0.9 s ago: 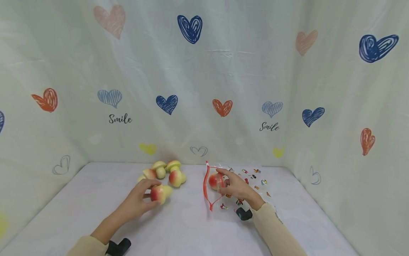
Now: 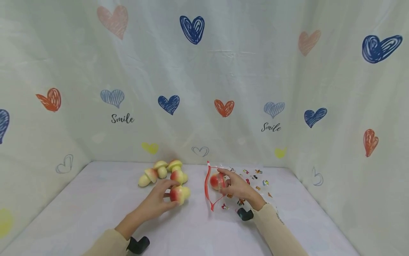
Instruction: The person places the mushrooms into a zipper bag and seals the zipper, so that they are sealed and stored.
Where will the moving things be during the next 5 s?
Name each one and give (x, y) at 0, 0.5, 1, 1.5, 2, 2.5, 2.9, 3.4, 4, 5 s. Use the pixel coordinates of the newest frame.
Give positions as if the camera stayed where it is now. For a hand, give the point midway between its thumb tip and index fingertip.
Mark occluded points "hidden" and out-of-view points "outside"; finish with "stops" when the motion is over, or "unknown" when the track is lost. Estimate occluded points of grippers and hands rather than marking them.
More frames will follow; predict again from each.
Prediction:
yellow toy mushroom with red cap: (180, 194) (189, 192) (195, 186) (200, 183) (202, 182) (206, 183) (208, 182) stops
left hand: (176, 196) (187, 193) (193, 187) (198, 184) (200, 182) (205, 183) (207, 183) stops

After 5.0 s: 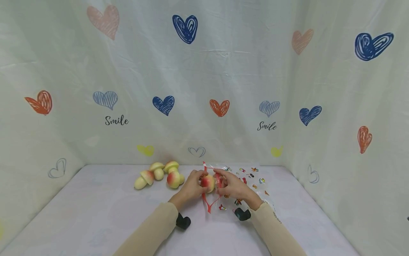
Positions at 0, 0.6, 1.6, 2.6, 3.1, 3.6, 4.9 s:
left hand: (207, 184) (206, 184) (207, 183) (208, 183) (205, 185) (194, 187) (174, 179)

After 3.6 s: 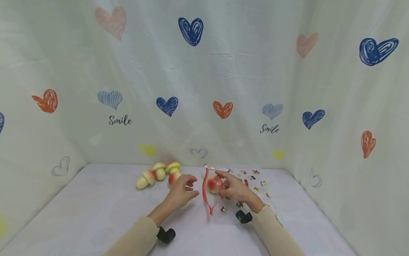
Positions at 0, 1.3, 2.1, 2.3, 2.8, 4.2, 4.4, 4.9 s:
yellow toy mushroom with red cap: (174, 179) (177, 179) (177, 179) (177, 179) (177, 179) (181, 181) (184, 181) (188, 181)
left hand: (196, 188) (176, 180) (176, 181) (175, 181) (175, 181) (179, 182) (181, 181) (186, 182)

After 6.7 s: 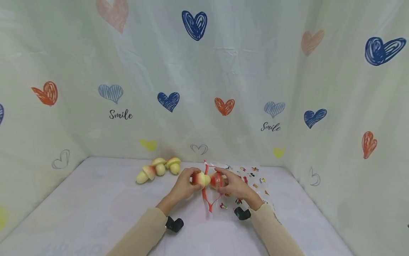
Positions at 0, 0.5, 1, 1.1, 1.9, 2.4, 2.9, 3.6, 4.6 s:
yellow toy mushroom with red cap: (201, 180) (203, 181) (204, 180) (205, 180) (206, 181) (207, 181) (208, 182) stops
left hand: (199, 181) (202, 182) (203, 181) (203, 181) (204, 181) (205, 181) stops

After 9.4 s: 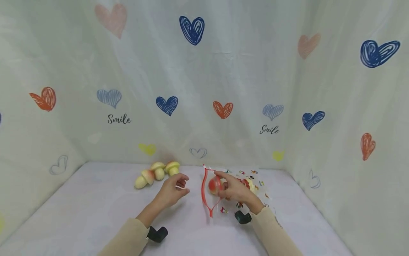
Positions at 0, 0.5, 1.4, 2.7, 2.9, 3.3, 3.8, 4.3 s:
left hand: (186, 187) (176, 183) (155, 177) (143, 179) (142, 180) (142, 181) (142, 181) (143, 178)

